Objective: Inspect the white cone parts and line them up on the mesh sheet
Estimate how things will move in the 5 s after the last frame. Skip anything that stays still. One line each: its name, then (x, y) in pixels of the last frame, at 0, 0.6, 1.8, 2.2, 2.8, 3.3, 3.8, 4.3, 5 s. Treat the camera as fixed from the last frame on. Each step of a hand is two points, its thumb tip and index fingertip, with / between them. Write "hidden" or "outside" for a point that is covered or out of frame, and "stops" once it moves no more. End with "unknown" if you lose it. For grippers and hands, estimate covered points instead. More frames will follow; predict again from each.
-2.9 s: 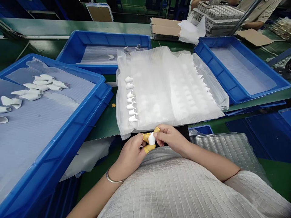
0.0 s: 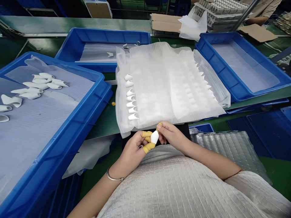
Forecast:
white cone part: hidden hidden (120, 161) (126, 140) (147, 135) (154, 138) stops
left hand: (154, 142)/(152, 138) (152, 142)/(151, 137) (127, 137)/(133, 143) (121, 119)/(126, 122) (151, 140)/(152, 132) (155, 145)/(153, 141) (155, 145)/(153, 141) (156, 145)/(152, 143) (152, 143)/(147, 146)
right hand: (156, 125)/(159, 134) (157, 127)/(159, 134) (119, 44)/(118, 46) (136, 151)/(143, 149) (152, 136)/(154, 139) (148, 146)/(159, 139) (156, 126)/(160, 137) (154, 130)/(159, 139) (153, 137)/(156, 137)

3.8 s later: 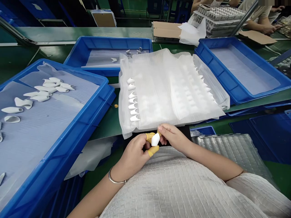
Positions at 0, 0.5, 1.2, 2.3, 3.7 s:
left hand: (156, 146)/(154, 142) (157, 146)/(153, 144) (153, 144)/(148, 147) (154, 145)/(147, 146) (156, 145)/(151, 143)
right hand: (157, 127)/(160, 138) (154, 131)/(159, 139) (154, 138)/(157, 138) (154, 145)/(154, 139) (152, 135)/(158, 142)

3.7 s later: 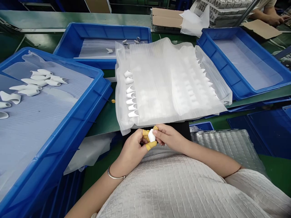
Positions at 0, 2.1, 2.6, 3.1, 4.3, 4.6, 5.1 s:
white cone part: hidden hidden hidden (65, 139) (151, 135) stops
white cone part: hidden hidden hidden (51, 155) (142, 141) stops
left hand: (155, 141)/(150, 139) outside outside (38, 137)/(74, 128) (152, 141)/(150, 136) (153, 141)/(151, 138) (151, 140)/(151, 133)

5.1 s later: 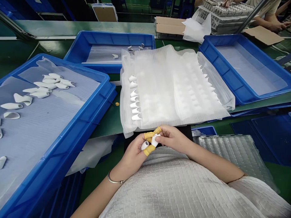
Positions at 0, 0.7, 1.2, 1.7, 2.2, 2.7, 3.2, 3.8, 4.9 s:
left hand: (154, 144)/(154, 137) (154, 143)/(150, 141) (154, 144)/(152, 142) (154, 145)/(152, 131) (157, 144)/(158, 132) (156, 147)/(155, 133) (157, 147)/(156, 135) (156, 145)/(153, 138) (154, 143)/(154, 138)
right hand: (154, 138)/(155, 138) (151, 145)/(152, 136) (160, 126)/(160, 137) (157, 136)/(161, 142) (152, 141)/(161, 143) (159, 140)/(161, 145) (159, 128)/(161, 136) (156, 138)/(153, 139) (157, 141)/(155, 137)

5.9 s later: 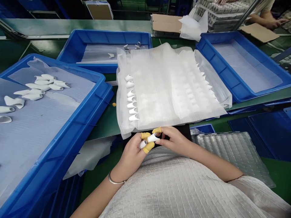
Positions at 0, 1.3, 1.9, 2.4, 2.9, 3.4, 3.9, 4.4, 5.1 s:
left hand: (153, 142)/(150, 138) (155, 143)/(155, 139) (154, 144)/(153, 141) (154, 144)/(155, 142) (153, 143)/(152, 137) (154, 144)/(151, 143) (154, 143)/(150, 141) (152, 142)/(150, 142) (153, 140)/(148, 140)
right hand: (154, 142)/(152, 136) (154, 130)/(158, 143) (152, 143)/(156, 140) (155, 135)/(154, 135) (155, 143)/(152, 136) (153, 137)/(155, 141) (156, 139)/(156, 141) (155, 143)/(155, 140) (152, 146)/(153, 135)

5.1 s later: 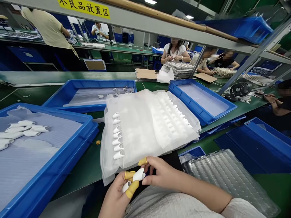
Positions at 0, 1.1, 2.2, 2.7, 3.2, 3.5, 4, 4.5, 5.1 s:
white cone part: (139, 176) (141, 177) (146, 176) (145, 175) (147, 179) (140, 176) (147, 191) (125, 135) (116, 113)
white cone part: (126, 187) (128, 190) (135, 188) (133, 186) (135, 189) (127, 190) hidden hidden hidden
left hand: (140, 178)/(135, 180) (139, 184)/(138, 184) (146, 187)/(141, 181) (145, 188)/(142, 178) (146, 188)/(143, 180) (139, 181)/(139, 179) (139, 195)/(140, 200) (118, 170)/(119, 158) (111, 171)/(113, 160)
right hand: (139, 186)/(140, 172) (141, 177)/(145, 178) (144, 176)/(147, 183) unknown

